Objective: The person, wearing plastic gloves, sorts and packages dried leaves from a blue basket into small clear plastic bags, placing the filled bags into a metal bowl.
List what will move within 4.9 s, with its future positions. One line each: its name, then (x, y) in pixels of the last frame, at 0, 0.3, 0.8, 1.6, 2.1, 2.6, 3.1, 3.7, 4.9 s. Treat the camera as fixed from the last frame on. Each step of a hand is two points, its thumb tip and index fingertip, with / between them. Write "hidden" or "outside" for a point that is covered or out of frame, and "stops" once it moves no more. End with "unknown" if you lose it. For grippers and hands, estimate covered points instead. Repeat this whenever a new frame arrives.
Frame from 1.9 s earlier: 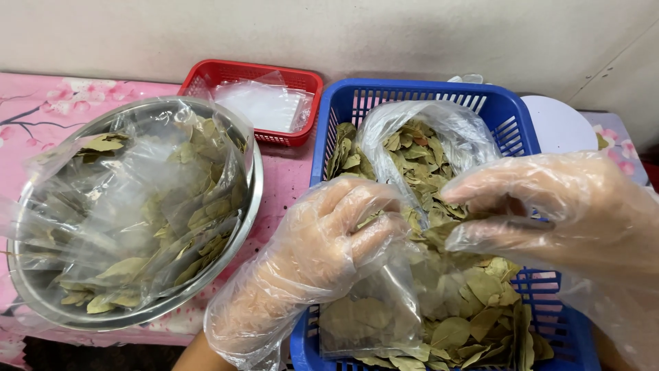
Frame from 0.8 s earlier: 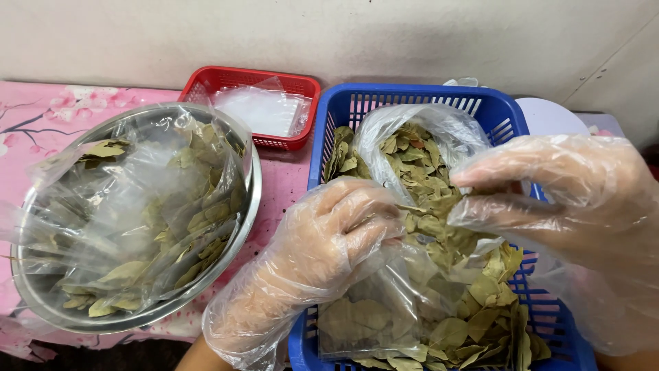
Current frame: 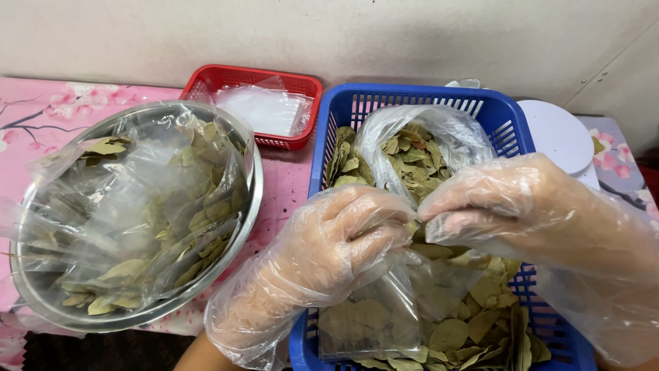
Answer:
bunch of dried bay leaves: (424, 229) (437, 226) (446, 219) hidden hidden hidden hidden hidden hidden
few dried bay leaves: hidden hidden hidden hidden hidden hidden (423, 186) (455, 175) (464, 230)
left hand: (405, 236)/(403, 229) (399, 234)/(395, 221) (400, 235)/(398, 222) (399, 234)/(393, 218) (397, 236)/(391, 220) (399, 235)/(394, 219) (399, 234)/(395, 221) (400, 240)/(397, 224) (406, 248)/(406, 241)
right hand: (447, 232)/(428, 214) (470, 223)/(453, 203) (482, 205)/(482, 181) (464, 196)/(457, 172) (432, 233)/(433, 219) (429, 213)/(413, 178) (439, 194)/(431, 194) (495, 214)/(473, 200) (508, 265)/(496, 262)

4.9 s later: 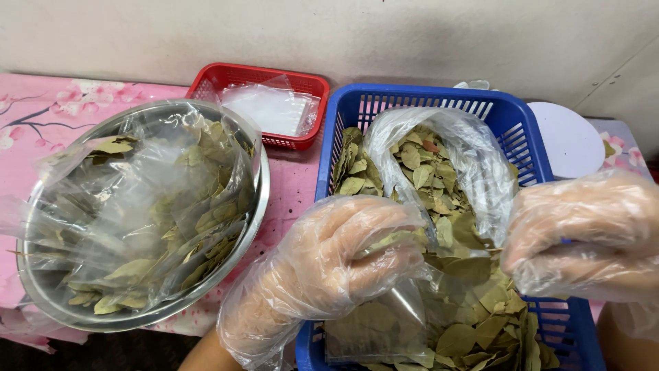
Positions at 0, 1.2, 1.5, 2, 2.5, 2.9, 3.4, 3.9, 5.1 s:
small clear plastic bag of leaves: (448, 273) (430, 261) (430, 250) (405, 215) (410, 227) (407, 220) (414, 223) (421, 229) (420, 225)
pinch of dried bay leaves: hidden hidden hidden hidden hidden hidden (488, 259) (484, 229) hidden
left hand: (413, 257)/(414, 250) (401, 233)/(400, 220) (399, 222)/(393, 217) (351, 191)/(350, 180) (360, 202)/(358, 195) (367, 207)/(358, 196) (386, 218)/(376, 208) (403, 236)/(398, 232) (391, 225)/(387, 220)
right hand: (519, 278)/(506, 273) (462, 287)/(452, 259) (456, 243)/(451, 223) (522, 314)/(452, 268) (433, 316)/(435, 290) (450, 339)/(450, 307) (497, 275)/(451, 239) (497, 232)/(443, 199) (517, 283)/(497, 205)

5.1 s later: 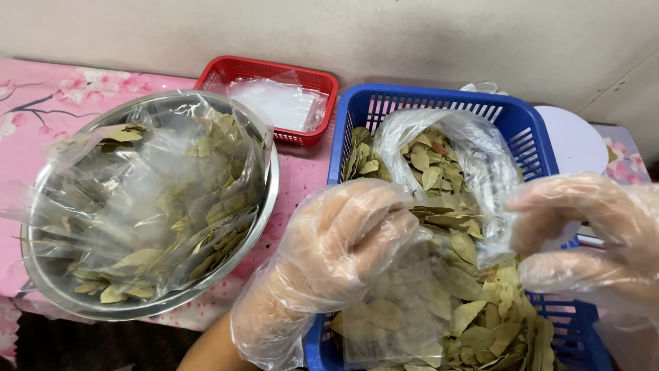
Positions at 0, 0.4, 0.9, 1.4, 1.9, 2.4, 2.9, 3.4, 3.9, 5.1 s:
small clear plastic bag of leaves: (438, 222) (433, 217) (434, 216) (432, 214) (440, 238) (440, 242) (435, 230) (429, 235) (433, 227) (416, 232)
bunch of dried bay leaves: hidden hidden hidden hidden (542, 243) (461, 223) (452, 210) (438, 226) (435, 220) hidden
left hand: (407, 221)/(405, 216) (406, 220)/(395, 212) (404, 216)/(398, 210) (410, 222)/(396, 211) (410, 229)/(411, 223) (413, 230)/(417, 226) (406, 223)/(409, 214) (398, 219)/(405, 211) (402, 223)/(404, 212) (380, 219)/(397, 207)
right hand: (524, 283)/(507, 206) (507, 319)/(476, 244) (528, 304)/(482, 258) (478, 295)/(469, 259) (593, 261)/(530, 211) (466, 241)/(457, 221) (464, 227)/(465, 195) (470, 232)/(462, 216) (460, 227)/(459, 217) (435, 261)/(414, 217)

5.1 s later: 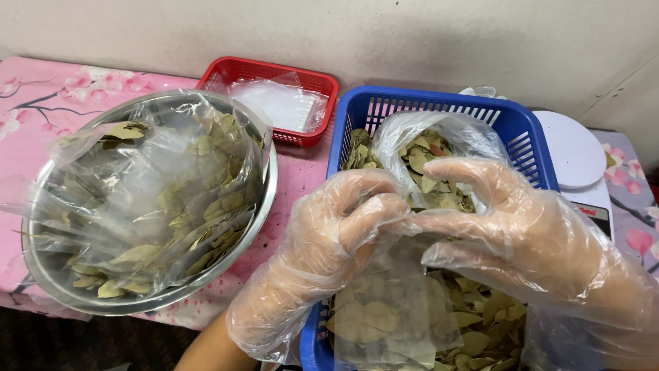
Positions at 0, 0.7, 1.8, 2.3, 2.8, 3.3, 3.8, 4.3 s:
small clear plastic bag of leaves: (417, 229) (436, 217) (430, 229) (411, 232) (151, 194) (73, 193) (100, 212) (105, 198)
left hand: (381, 216)/(399, 204) (405, 219)/(386, 170) (419, 242)/(418, 217) (394, 241)/(392, 241) (80, 262)/(115, 238) (11, 185)/(2, 195) (65, 184)/(70, 187) (69, 190)/(70, 188)
right hand: (435, 259)/(415, 214) (484, 194)/(488, 186) (453, 226)/(442, 221) (443, 240)/(433, 219) (430, 231)/(435, 230) (431, 230)/(435, 227) (429, 235)/(431, 232) (426, 238)/(427, 237)

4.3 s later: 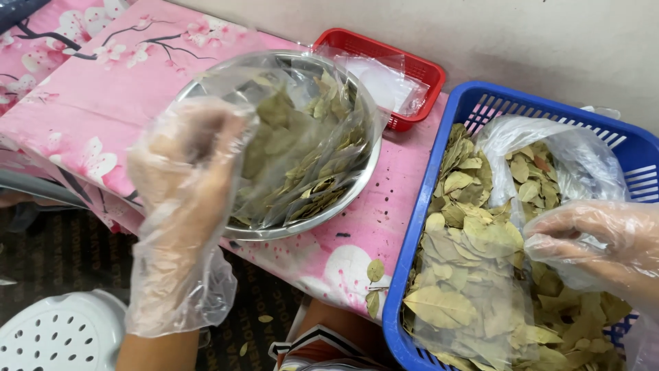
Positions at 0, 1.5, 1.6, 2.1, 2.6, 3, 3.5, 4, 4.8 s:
small clear plastic bag: (474, 291) (474, 291) (474, 291) (474, 291) (474, 291) (474, 291) (474, 280) (472, 279) (501, 274)
left hand: (247, 115)/(243, 115) (229, 110)/(174, 70) (232, 116)/(192, 77) (294, 111)/(247, 69) (482, 222)/(485, 173) (514, 215)/(522, 184) (502, 228)/(514, 214) (516, 226)/(512, 217) (525, 227)/(523, 220)
right hand: (534, 242)/(531, 242) (528, 255)/(528, 243) (527, 255)/(526, 242) (531, 264)/(523, 240) (526, 275)/(515, 238) (524, 294)/(505, 232) (532, 319)/(545, 278) (533, 274)/(514, 218) (539, 293)/(529, 234)

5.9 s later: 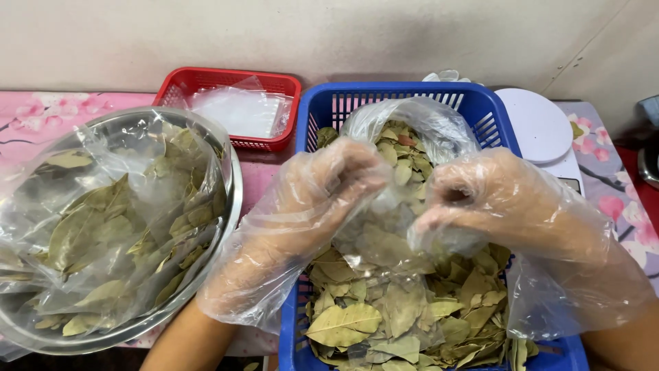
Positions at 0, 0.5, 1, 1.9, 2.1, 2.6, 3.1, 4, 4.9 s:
small clear plastic bag: (383, 229) (392, 263) (380, 272) (398, 273) (400, 276) (388, 278) (396, 279) (400, 280) (400, 287)
pinch of dried bay leaves: hidden hidden hidden hidden hidden hidden hidden (449, 168) (431, 217)
left hand: (381, 184)/(378, 174) (398, 248)/(402, 198) (373, 208)/(383, 208) (405, 226)/(412, 193) (403, 219)/(398, 211) (385, 220)/(390, 222) (394, 215)/(379, 207) (376, 203)/(384, 212) (389, 216)/(396, 219)
right hand: (419, 232)/(440, 223) (422, 228)/(424, 214) (418, 203)/(411, 175) (417, 247)/(472, 212) (421, 253)/(474, 212) (420, 259)/(423, 233) (433, 190)/(418, 181) (443, 181)/(431, 166) (453, 223)/(439, 202)

